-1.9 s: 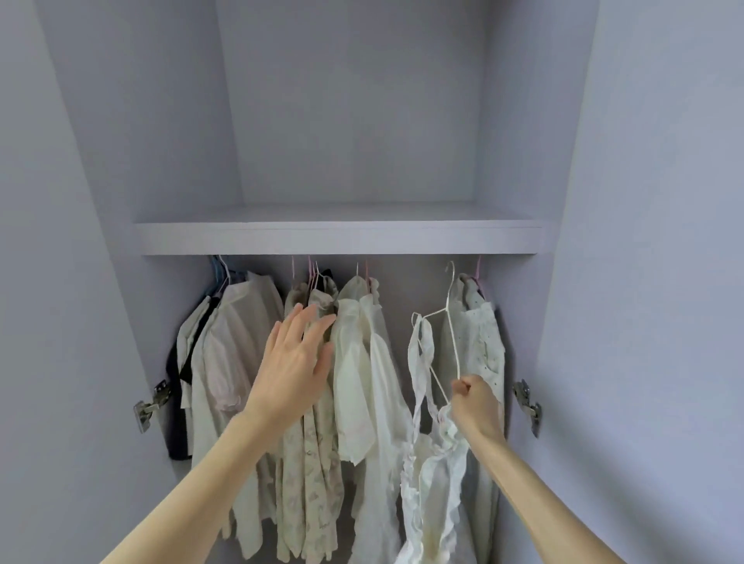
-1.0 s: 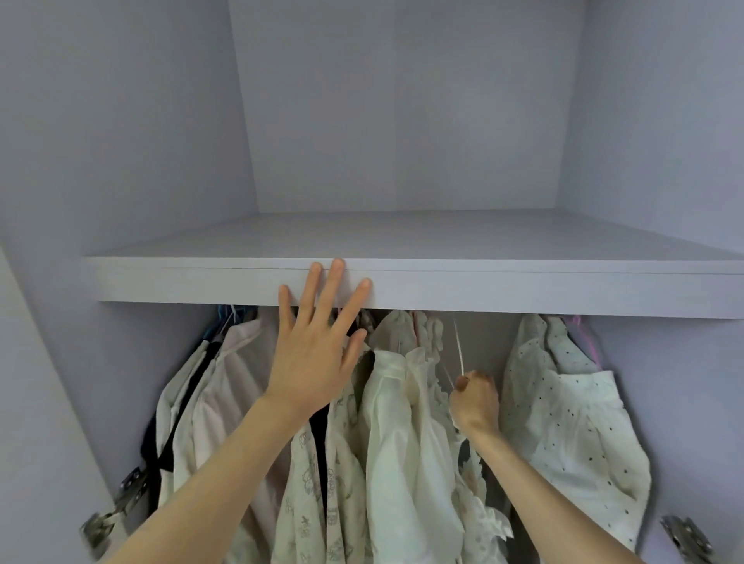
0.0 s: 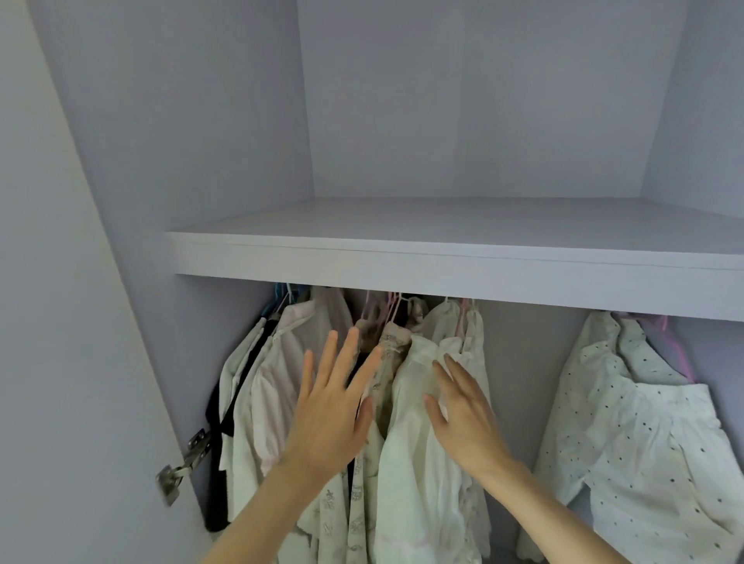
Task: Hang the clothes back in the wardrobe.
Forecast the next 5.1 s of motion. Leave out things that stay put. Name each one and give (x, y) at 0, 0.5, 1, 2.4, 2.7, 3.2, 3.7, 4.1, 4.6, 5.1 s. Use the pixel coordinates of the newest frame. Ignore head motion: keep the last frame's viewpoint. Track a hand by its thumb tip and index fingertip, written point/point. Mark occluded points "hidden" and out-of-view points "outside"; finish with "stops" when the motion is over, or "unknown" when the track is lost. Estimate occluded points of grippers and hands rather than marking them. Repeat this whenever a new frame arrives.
left hand: (365, 393)/(374, 344) outside/(169, 504) unknown
right hand: (426, 387)/(437, 350) (251, 499)/(252, 444) unknown

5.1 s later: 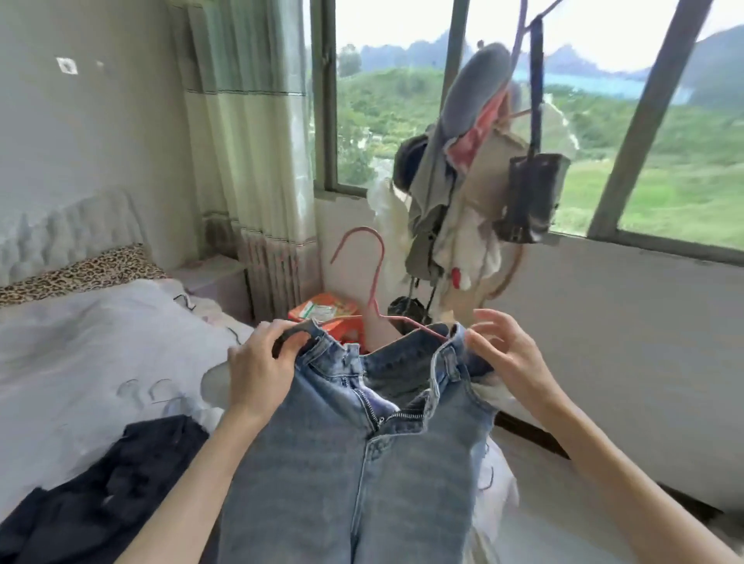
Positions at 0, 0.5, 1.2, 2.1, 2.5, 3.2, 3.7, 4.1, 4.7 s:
blue jeans on red hanger: (360, 483) (703, 550) outside hidden hidden hidden hidden hidden hidden
left hand: (302, 328)/(299, 331) outside outside unknown
right hand: (460, 333)/(462, 318) outside unknown

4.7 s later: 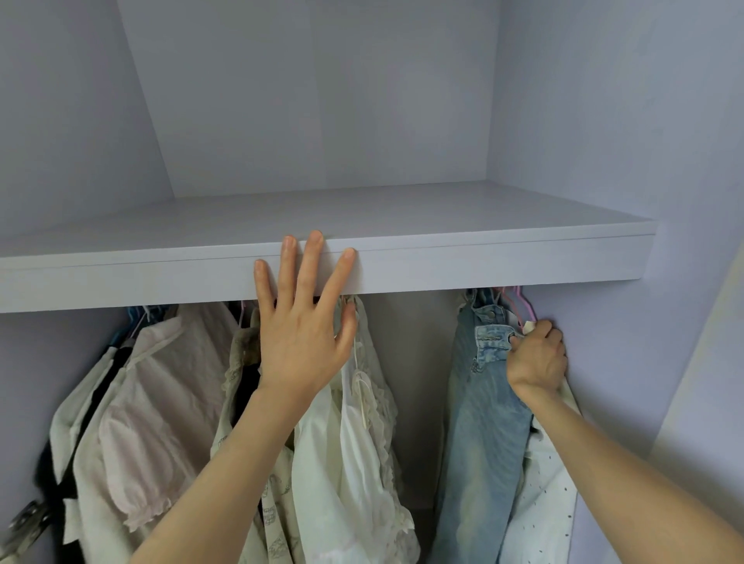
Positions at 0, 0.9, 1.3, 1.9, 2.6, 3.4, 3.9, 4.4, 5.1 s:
blue jeans on red hanger: (482, 448) (504, 541) stops
left hand: (345, 297)/(342, 243) outside unknown
right hand: (517, 345)/(542, 335) outside unknown

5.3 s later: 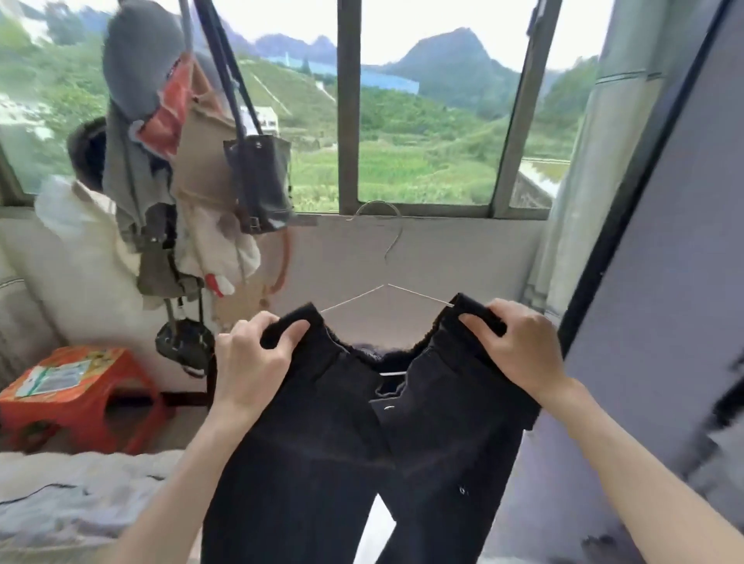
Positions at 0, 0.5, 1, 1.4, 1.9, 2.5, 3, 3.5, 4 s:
black trousers on white hanger: (372, 465) (643, 510) outside outside outside outside outside hidden hidden
left hand: (302, 319)/(289, 333) (628, 350)/(599, 366) outside outside outside unknown
right hand: (460, 313)/(481, 326) outside outside outside unknown

